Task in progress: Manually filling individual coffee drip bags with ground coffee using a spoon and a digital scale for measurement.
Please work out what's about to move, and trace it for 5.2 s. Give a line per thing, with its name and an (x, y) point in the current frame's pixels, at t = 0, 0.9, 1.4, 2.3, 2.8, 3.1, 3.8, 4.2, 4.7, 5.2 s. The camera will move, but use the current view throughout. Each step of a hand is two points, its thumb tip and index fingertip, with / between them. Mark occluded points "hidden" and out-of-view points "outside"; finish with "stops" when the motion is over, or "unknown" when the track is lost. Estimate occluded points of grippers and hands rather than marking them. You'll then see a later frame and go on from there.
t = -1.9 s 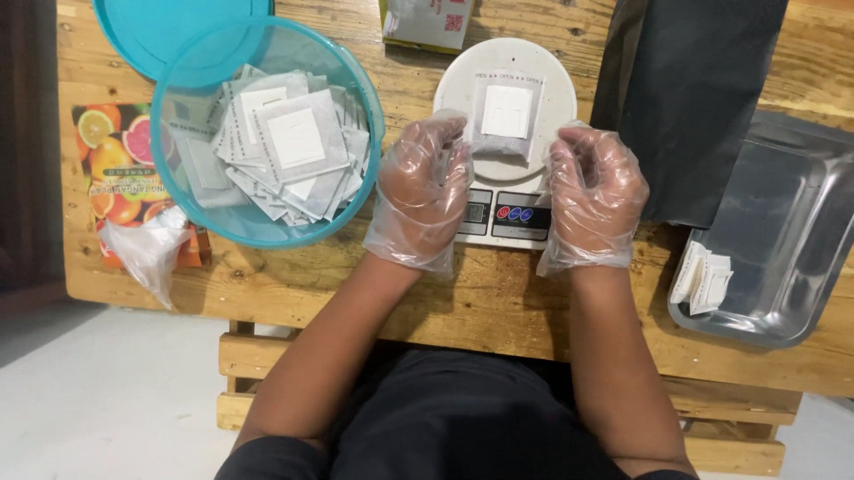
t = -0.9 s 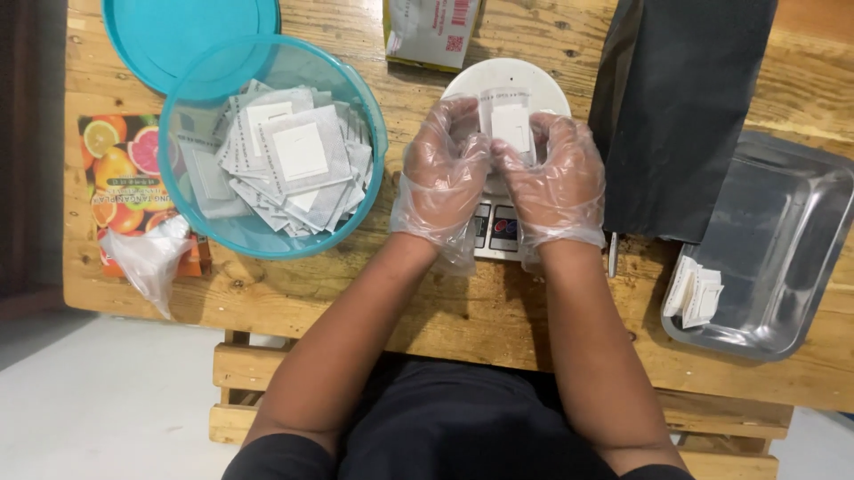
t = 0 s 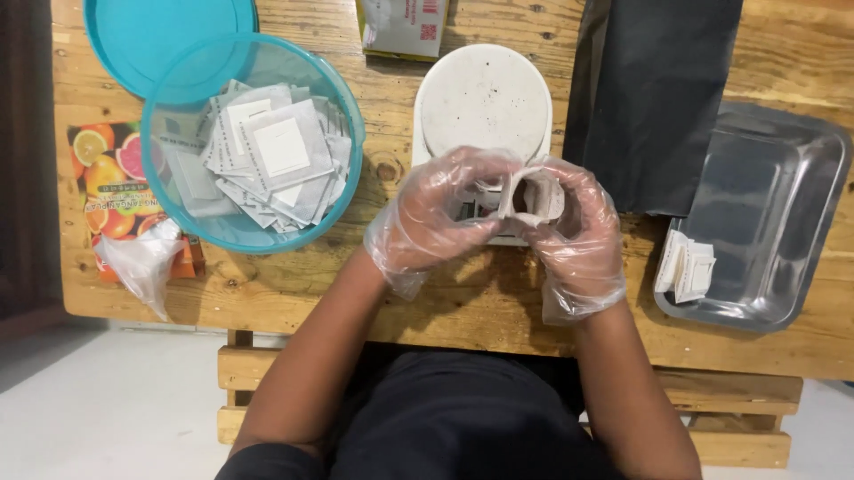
white coffee drip bag: (532, 196) (590, 235) (594, 235) (600, 234) (594, 232) (592, 235) (579, 239) (578, 238) (576, 230) (575, 227)
long metal spoon: (602, 226) (602, 226) (602, 226) (625, 241) (637, 241) (645, 242) (640, 306) (605, 271) (617, 275) (688, 273)
left hand: (509, 210)/(519, 163) (550, 224)/(572, 213) (550, 221)/(574, 210) (560, 216)/(580, 206) (558, 226)/(574, 210) (558, 230)/(575, 214) (540, 231)/(561, 214) (541, 228)/(562, 212) (539, 224)/(559, 208) (531, 225)/(548, 209)
right hand: (499, 218)/(537, 169) (563, 261)/(605, 202) (607, 235)/(619, 234) (629, 221)/(633, 221) (619, 237)/(619, 219) (663, 274)/(653, 260) (648, 353)/(686, 360) (630, 302)/(625, 298) (648, 296)/(642, 291) (778, 296)/(726, 290)

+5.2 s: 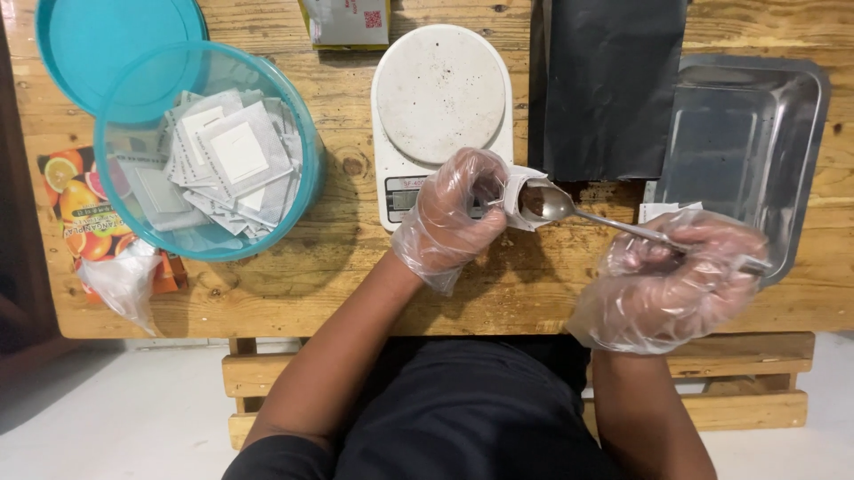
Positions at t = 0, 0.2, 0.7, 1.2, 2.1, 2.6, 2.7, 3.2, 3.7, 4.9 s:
white coffee drip bag: (527, 199) (524, 199) (528, 205) (559, 212) (527, 210) (522, 217) (523, 215) (489, 198) (446, 165) (424, 103)
long metal spoon: (640, 232) (673, 244) (666, 230) (639, 206) hidden hidden hidden hidden hidden hidden
left hand: (488, 202)/(501, 184) (494, 200)/(499, 183) (509, 201)/(504, 190) (515, 214)/(532, 195) (487, 200)/(522, 170) (496, 206)/(527, 186) (494, 206)/(526, 188) (476, 195)/(485, 173) (417, 157)/(420, 159) (388, 103)/(365, 65)
right hand: (729, 245)/(683, 245) (758, 265)/(744, 249) (741, 245)/(709, 243) (689, 216)/(669, 218) (572, 212)/(577, 196) (503, 222)/(533, 176) (505, 217)/(532, 174) (488, 191)/(510, 175) (470, 168)/(483, 167) (492, 111)/(490, 90)

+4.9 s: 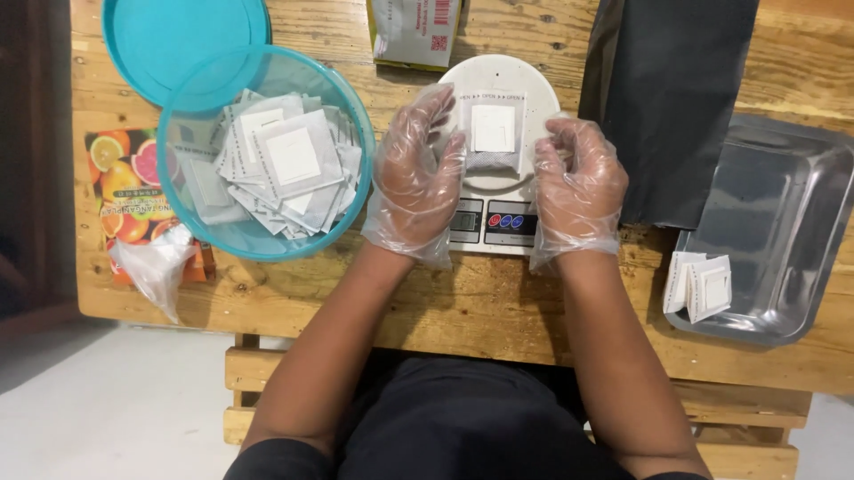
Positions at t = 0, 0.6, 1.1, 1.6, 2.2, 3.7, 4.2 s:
white coffee drip bag: (492, 132) (492, 132) (492, 132) (493, 131) (497, 126) (549, 227) (552, 225)
left hand: (454, 127)/(443, 91) (457, 148)/(441, 116) (457, 149)/(441, 118) (456, 142)/(448, 108) (470, 136)/(470, 111) (538, 235)/(549, 192) (549, 242)/(556, 192)
right hand: (548, 146)/(550, 126) (540, 153)/(548, 133) (542, 153)/(549, 135) (532, 148)/(537, 128) (508, 147)/(517, 127) (514, 249)/(553, 181) (535, 226)/(563, 191)

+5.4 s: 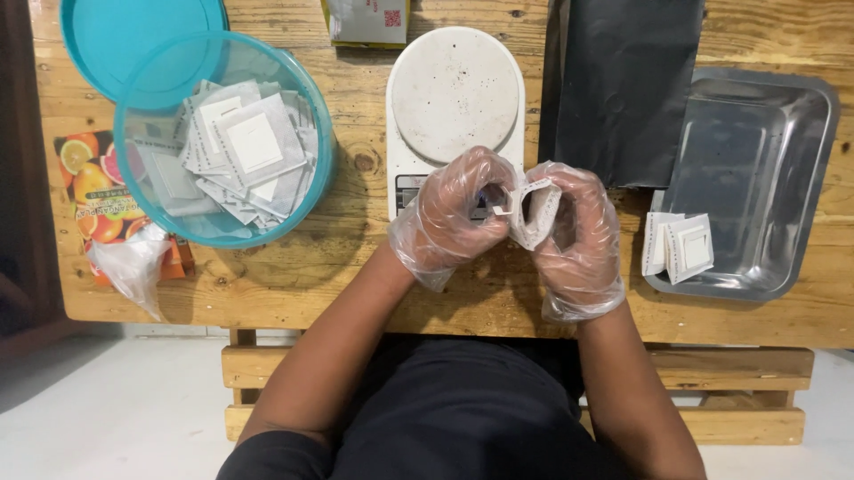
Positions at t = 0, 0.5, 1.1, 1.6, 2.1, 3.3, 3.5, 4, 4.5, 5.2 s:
white coffee drip bag: (535, 213) (545, 225) (545, 226) (545, 223) (551, 218) (554, 218) (557, 217) (551, 216) (553, 209) (545, 205)
long metal spoon: hidden (565, 191) (564, 193) (596, 220) hidden (621, 279) (600, 267) (588, 253) (591, 254) (619, 255)
left hand: (496, 198)/(514, 186) (508, 211)/(523, 205) (513, 218)/(522, 208) (511, 212)/(525, 205) (522, 207)/(532, 196) (521, 208)/(530, 202) (527, 208)/(533, 205) (526, 202)/(529, 202) (516, 205)/(522, 201) (508, 201)/(514, 193)
right hand: (512, 209)/(539, 176) (596, 220)/(585, 197) (555, 209)/(575, 216) (599, 210)/(603, 202) (587, 196)/(584, 175) (642, 379)/(670, 310) (592, 333)/(607, 296) (612, 275)/(589, 272) (630, 282)/(595, 276) (675, 278)/(647, 277)

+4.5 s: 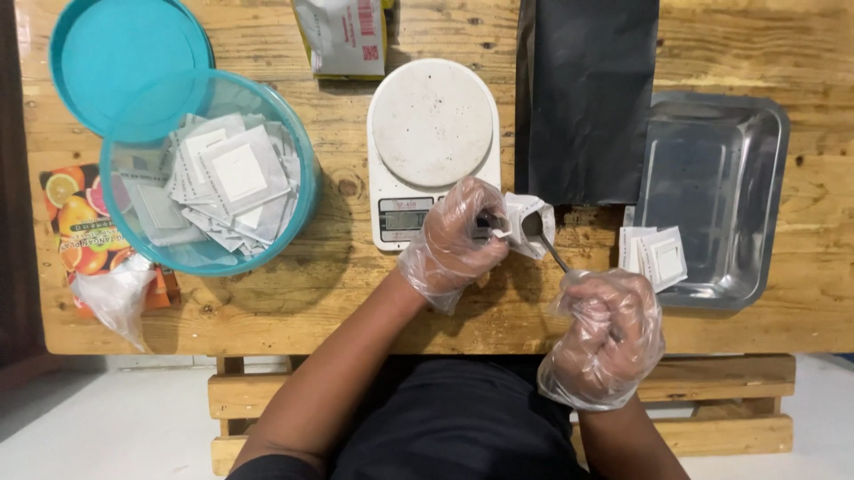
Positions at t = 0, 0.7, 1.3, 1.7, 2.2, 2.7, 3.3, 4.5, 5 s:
white coffee drip bag: (528, 225) (521, 222) (510, 218) (510, 221) (513, 223) (521, 227) (515, 214) (526, 222) (528, 218)
long metal spoon: (564, 267) (592, 267) (648, 275) (626, 260) (612, 279) (557, 262) (597, 255) (595, 228) hidden
left hand: (494, 222)/(500, 218) (487, 219)/(492, 212) (477, 219)/(480, 209) (476, 225)/(480, 212) (481, 225)/(486, 216) (493, 220)/(493, 218) (483, 215)/(483, 204) (499, 215)/(500, 212) (503, 211)/(504, 200)
right hand: (602, 293)/(570, 288) (646, 288)/(619, 287) (706, 310)/(686, 309) (679, 282)/(657, 279) (652, 308)/(668, 317) (593, 292)/(571, 285) (650, 277)/(628, 277) (632, 247)/(620, 250) (555, 239)/(552, 229)

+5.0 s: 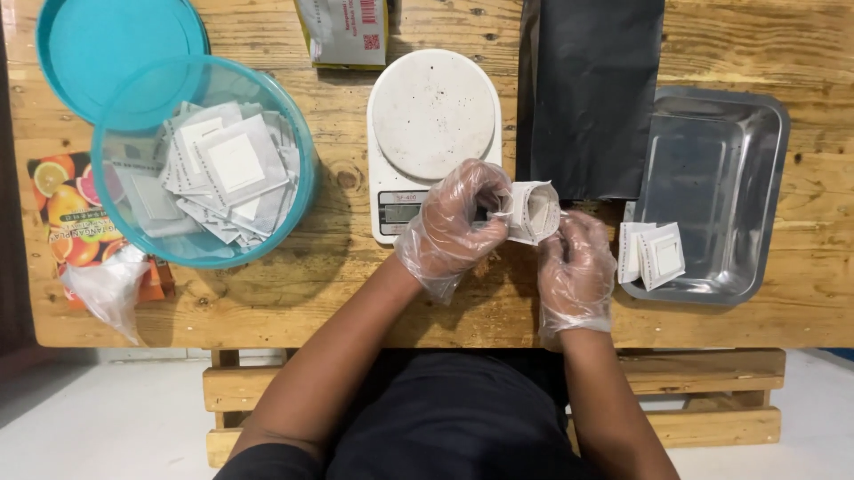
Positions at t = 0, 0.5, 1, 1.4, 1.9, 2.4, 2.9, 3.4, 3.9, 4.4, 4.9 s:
white coffee drip bag: (532, 212) (533, 223) (526, 219) (497, 206) (459, 188) (435, 122) (428, 111) (416, 113) (416, 113) (416, 113) (420, 104)
left hand: (507, 206)/(508, 194) (507, 207)/(526, 180) (519, 230)/(523, 187) (501, 215)/(509, 189) (450, 180)/(440, 182) (395, 112)/(400, 116) (393, 98)/(375, 70) (389, 138)/(365, 107) (383, 156)/(363, 126) (396, 123)/(376, 88) (394, 104)/(379, 58)
right hand: (556, 234)/(553, 223) (509, 239)/(554, 193) (482, 217)/(537, 183) (500, 216)/(530, 185) (477, 188)/(491, 183) (466, 117)/(471, 113) (468, 104)/(467, 92) (488, 124)/(485, 107) (483, 131)/(488, 118) (477, 114)/(481, 97) (454, 108)/(465, 87)

